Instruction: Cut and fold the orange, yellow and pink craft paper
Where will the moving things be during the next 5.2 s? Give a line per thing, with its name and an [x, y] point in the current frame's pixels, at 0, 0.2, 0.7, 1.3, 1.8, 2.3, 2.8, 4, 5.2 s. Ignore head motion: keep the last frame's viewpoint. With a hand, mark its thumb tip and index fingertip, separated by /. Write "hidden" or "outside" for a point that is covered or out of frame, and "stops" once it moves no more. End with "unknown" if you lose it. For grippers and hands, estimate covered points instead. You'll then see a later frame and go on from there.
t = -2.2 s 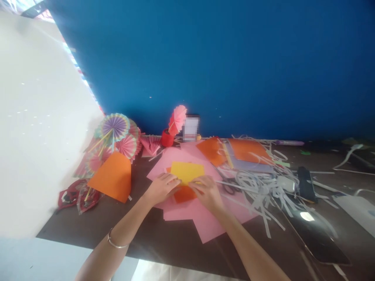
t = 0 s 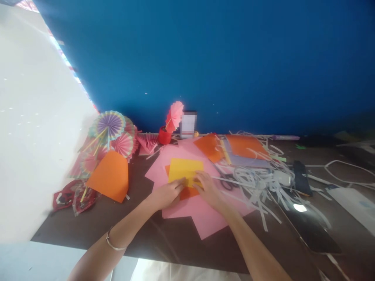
yellow paper sheet: [186, 171] [186, 171] [185, 170] [181, 171] [184, 173] [174, 166] [179, 172] [185, 170] [185, 172]
left hand: [177, 191]/[188, 185] [179, 190]/[188, 186] [183, 191]/[188, 188] [178, 187]/[183, 185] [173, 181]/[179, 181] [165, 176]/[172, 175] [179, 186]/[179, 187] [169, 168]/[179, 177] [177, 179]/[177, 167]
right hand: [196, 182]/[194, 182] [201, 184]/[195, 174] [194, 186]/[189, 189] [192, 186]/[187, 186] [196, 186]/[198, 192] [207, 176]/[204, 180] [192, 185]/[186, 188] [202, 181]/[193, 180] [196, 185]/[190, 184]

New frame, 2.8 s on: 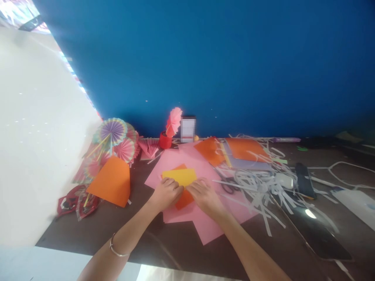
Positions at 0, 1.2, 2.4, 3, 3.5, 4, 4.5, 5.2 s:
yellow paper sheet: [179, 176] [185, 174] [185, 176] [185, 172] [188, 169] [183, 168] [185, 168] [187, 173]
left hand: [179, 190]/[180, 191] [169, 172]/[179, 181] [177, 183]/[177, 171] [182, 190]/[182, 175] [180, 186]/[183, 177] [179, 188]/[178, 173] [178, 190]/[179, 171] [167, 171]/[162, 161]
right hand: [192, 189]/[187, 192] [202, 185]/[193, 183] [196, 188]/[190, 188] [193, 189]/[188, 189] [192, 191]/[189, 194] [197, 182]/[199, 177] [200, 177]/[205, 174] [210, 172]/[206, 171]

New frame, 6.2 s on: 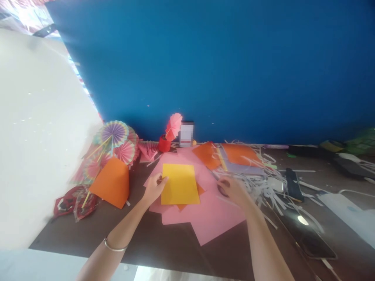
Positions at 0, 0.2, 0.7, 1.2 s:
yellow paper sheet: [179, 184] [179, 184] [178, 180] [170, 170]
black-handled scissors: [225, 188] [225, 188] [221, 184] [216, 171]
left hand: [167, 177]/[163, 183] [168, 177]/[164, 182] [166, 175]/[165, 176] [157, 170]/[156, 169]
right hand: [220, 182]/[219, 185] [238, 175]/[235, 174] [222, 184]/[224, 186] [210, 174]/[211, 178]

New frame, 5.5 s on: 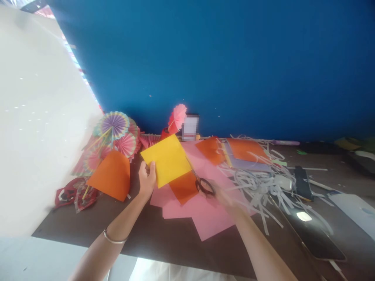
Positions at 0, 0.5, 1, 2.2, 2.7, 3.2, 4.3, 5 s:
right hand: [201, 181]/[199, 187] [200, 180]/[200, 185] [200, 180]/[202, 187] [198, 180]/[206, 188] [200, 180]/[207, 188] unknown

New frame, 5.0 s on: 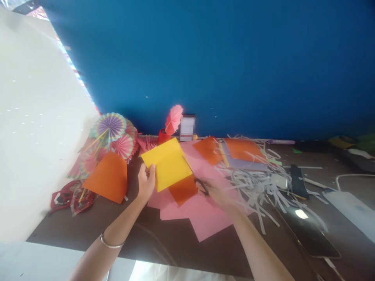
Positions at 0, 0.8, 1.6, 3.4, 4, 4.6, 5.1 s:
yellow paper sheet: [167, 164] [169, 166] [170, 167] [180, 177] stops
black-handled scissors: [196, 179] hidden [196, 179] [203, 179] stops
left hand: [154, 165]/[153, 163] [156, 165]/[154, 163] [158, 166]/[156, 164] [166, 172]/[166, 168] stops

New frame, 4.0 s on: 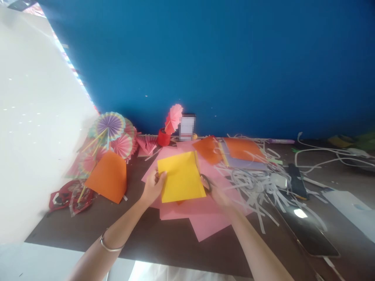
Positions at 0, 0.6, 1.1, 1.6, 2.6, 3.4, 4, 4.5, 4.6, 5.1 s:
yellow paper sheet: [181, 178] [180, 177] [182, 179] [181, 179] [182, 181] [182, 180] [180, 178] [164, 163] stops
black-handled scissors: [203, 179] [202, 179] [205, 179] [203, 178] [205, 178] [203, 178] [203, 175] [205, 179] [205, 180] [198, 186]
left hand: [166, 172]/[165, 167] [166, 172]/[165, 167] [167, 173]/[166, 167] [167, 173]/[166, 167] [167, 175]/[167, 169] [167, 174]/[167, 171] [166, 173]/[166, 172] [152, 165]/[151, 167] stops

